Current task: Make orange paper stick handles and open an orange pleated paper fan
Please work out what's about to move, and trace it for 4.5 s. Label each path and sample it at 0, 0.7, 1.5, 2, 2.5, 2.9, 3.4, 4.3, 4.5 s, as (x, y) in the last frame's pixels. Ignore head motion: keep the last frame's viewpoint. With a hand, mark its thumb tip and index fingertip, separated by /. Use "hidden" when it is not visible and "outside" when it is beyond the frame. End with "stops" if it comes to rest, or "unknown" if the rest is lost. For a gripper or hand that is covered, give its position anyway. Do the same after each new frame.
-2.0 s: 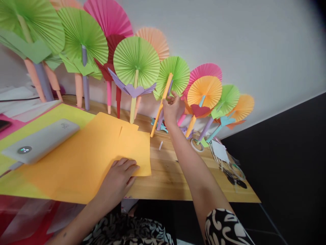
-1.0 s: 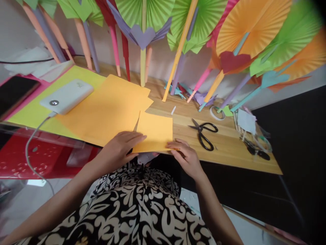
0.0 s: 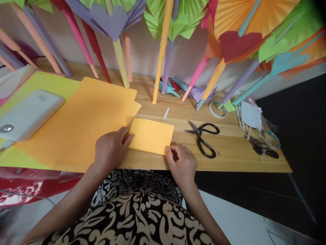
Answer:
small orange paper square: (150, 137) (151, 138) (150, 138) (149, 139) (153, 135) (156, 136) (152, 155) (152, 162) (152, 162)
left hand: (130, 134)/(125, 140) (132, 134)/(128, 136) (130, 134)/(132, 127) (131, 135)/(133, 134) (119, 127)/(123, 119) (140, 142)/(147, 140) (145, 152)/(141, 159) (148, 155)/(142, 160) (148, 153)/(142, 159)
right hand: (169, 147)/(169, 154) (170, 149)/(171, 159) (168, 148)/(168, 143) (162, 154)/(158, 146) (165, 148)/(161, 147) (175, 144)/(173, 149) (173, 147)/(174, 129) (163, 143)/(161, 146) (162, 143)/(160, 147)

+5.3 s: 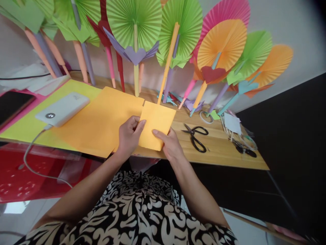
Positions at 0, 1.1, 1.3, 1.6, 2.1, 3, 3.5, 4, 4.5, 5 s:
small orange paper square: (155, 126) (147, 141) (148, 143) (148, 146) (155, 142) (143, 123) (166, 122) (155, 103) (156, 109) (147, 98)
black-handled scissors: (195, 135) (195, 135) (195, 135) (195, 135) (195, 135) (195, 135) (195, 135) (195, 135) (195, 135) (183, 122)
left hand: (145, 120)/(142, 126) (154, 128)/(153, 132) (158, 132)/(154, 139) (155, 135)/(150, 141) unknown
right hand: (152, 130)/(155, 123) (157, 138)/(166, 116) (157, 140)/(165, 116) (158, 142)/(162, 119) (168, 140)/(172, 118) (170, 143)/(172, 127) (175, 127)/(172, 128) (193, 134)/(192, 128) (196, 139)/(194, 131) (192, 118)/(176, 113)

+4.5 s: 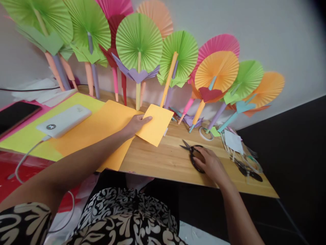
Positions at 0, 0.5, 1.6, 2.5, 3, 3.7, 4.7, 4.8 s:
small orange paper square: (155, 125) (147, 113) (138, 103) (138, 103) (140, 105) (142, 105) (143, 106) (144, 107)
black-handled scissors: (194, 153) (180, 140) (159, 133) (159, 133) (159, 132) (164, 129) stops
left hand: (155, 116)/(153, 120) (144, 106)/(144, 109) (132, 98)/(134, 102) (132, 98)/(134, 102) (137, 101)/(137, 103) (142, 104)/(140, 102) (142, 104)/(142, 105) (144, 106)/(144, 106)
right hand: (195, 158)/(193, 149) (190, 138)/(174, 130) (164, 130)/(148, 136) (163, 130)/(146, 133) (164, 128)/(147, 132) (168, 125)/(153, 130) (172, 126)/(155, 130) (171, 126)/(157, 132)

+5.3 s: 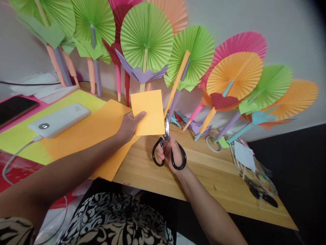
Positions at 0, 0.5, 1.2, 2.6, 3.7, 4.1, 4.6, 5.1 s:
small orange paper square: (148, 113) (147, 113) (150, 117) (149, 116) (150, 120) (149, 119) (147, 119) (147, 121)
black-handled scissors: (168, 144) (167, 144) (170, 143) (171, 137) (170, 140) stops
left hand: (147, 112)/(147, 111) (147, 111)/(147, 111) (149, 114)/(150, 115) (148, 113)/(150, 115) (149, 116)/(150, 118) stops
right hand: (172, 136)/(160, 136) (170, 136)/(159, 130) (172, 134)/(160, 129) (174, 123)/(159, 128) (174, 128)/(161, 130) (172, 131)/(159, 125) (174, 132)/(158, 124) (171, 131)/(158, 124)

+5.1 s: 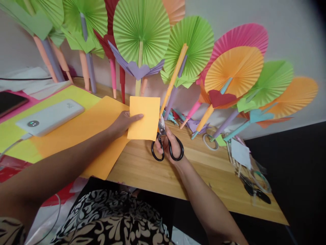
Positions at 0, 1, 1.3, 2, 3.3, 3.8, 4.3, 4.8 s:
left hand: (144, 115)/(144, 116) (142, 114)/(142, 116) (144, 119)/(146, 119) (137, 107)/(145, 108) (147, 117)/(147, 119) stops

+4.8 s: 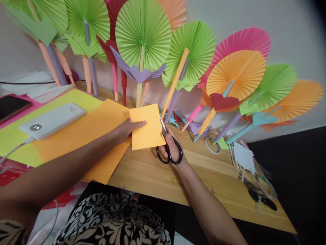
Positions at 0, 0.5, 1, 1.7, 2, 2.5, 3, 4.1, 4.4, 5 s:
left hand: (148, 122)/(150, 121) (146, 121)/(149, 120) (145, 119)/(147, 117) (147, 125)/(149, 122) (147, 125)/(150, 121) (149, 125)/(151, 121) (147, 126)/(152, 123) (148, 129)/(153, 124) stops
right hand: (167, 133)/(160, 123) (175, 134)/(155, 126) (173, 133)/(159, 130) (174, 130)/(161, 131) (170, 131)/(160, 128) (169, 132)/(160, 124) (173, 131)/(158, 127) (173, 131)/(158, 123) stops

